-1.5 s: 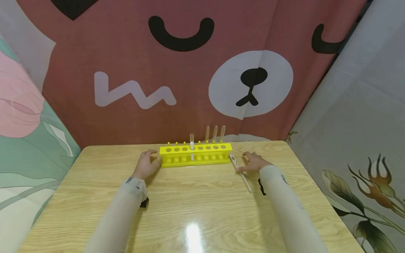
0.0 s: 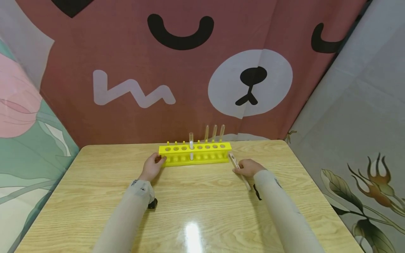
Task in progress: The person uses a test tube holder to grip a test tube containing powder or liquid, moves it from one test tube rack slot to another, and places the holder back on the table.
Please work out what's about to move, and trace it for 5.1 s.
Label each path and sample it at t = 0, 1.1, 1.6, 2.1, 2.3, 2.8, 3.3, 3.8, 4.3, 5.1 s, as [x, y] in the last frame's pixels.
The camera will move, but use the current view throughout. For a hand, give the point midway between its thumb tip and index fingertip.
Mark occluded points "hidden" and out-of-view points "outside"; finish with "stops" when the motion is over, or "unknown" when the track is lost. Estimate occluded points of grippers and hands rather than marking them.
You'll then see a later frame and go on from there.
wooden test tube holder: [239, 171] [240, 170] [239, 169] [239, 165] [240, 162] [242, 156] [243, 152] [241, 150] [237, 151] [221, 151]
right hand: [239, 172] [240, 171] [241, 170] [240, 167] [242, 166] [244, 160] [245, 156] [243, 155] [238, 156] [224, 158]

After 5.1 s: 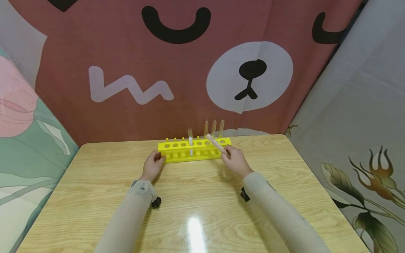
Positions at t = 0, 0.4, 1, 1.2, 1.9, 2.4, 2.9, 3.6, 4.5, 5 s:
wooden test tube holder: [221, 148] [218, 147] [215, 145] [214, 144] [211, 139] [208, 137] [206, 137] [203, 136] stops
right hand: [224, 154] [222, 154] [218, 151] [217, 149] [214, 144] [212, 145] [210, 144] [208, 144] stops

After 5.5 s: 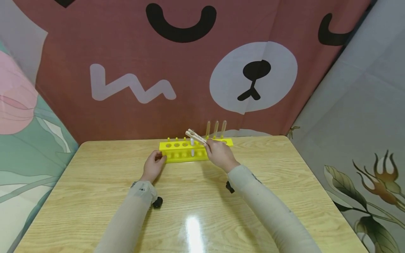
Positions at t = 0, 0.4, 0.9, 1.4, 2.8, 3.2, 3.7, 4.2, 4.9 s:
wooden test tube holder: [203, 141] [203, 141] [204, 140] [204, 137] [207, 129] [206, 127] [203, 126] [200, 128] [197, 132]
glass test tube with white powder: [192, 143] [192, 142] [192, 142] [193, 140] [194, 132] [193, 130] [189, 129] [187, 131] [186, 136]
right hand: [208, 148] [208, 148] [209, 148] [210, 145] [211, 136] [211, 134] [207, 132] [204, 134] [202, 139]

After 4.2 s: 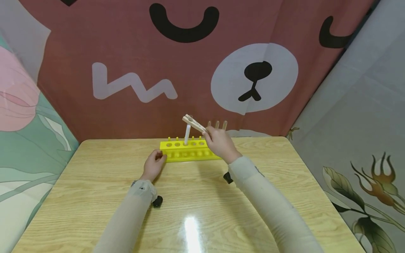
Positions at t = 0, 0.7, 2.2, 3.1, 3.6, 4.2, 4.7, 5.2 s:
wooden test tube holder: [201, 128] [198, 132] [197, 140] stops
glass test tube with white powder: [188, 131] [187, 136] [186, 143] stops
right hand: [205, 134] [203, 139] [202, 147] [202, 148] [201, 148] [201, 148] [202, 147] [201, 143]

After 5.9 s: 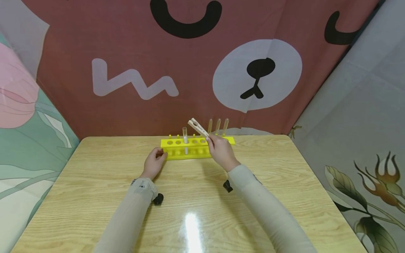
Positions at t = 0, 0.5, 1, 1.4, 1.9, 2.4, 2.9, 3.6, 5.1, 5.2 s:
wooden test tube holder: [204, 133] [213, 134] [225, 136] [233, 139] [240, 141] [244, 146] [245, 149] [243, 158] [242, 162] [242, 162]
right hand: [208, 139] [216, 141] [228, 144] [236, 144] [243, 146] [246, 149] [248, 153] [246, 160] [246, 165] [246, 165]

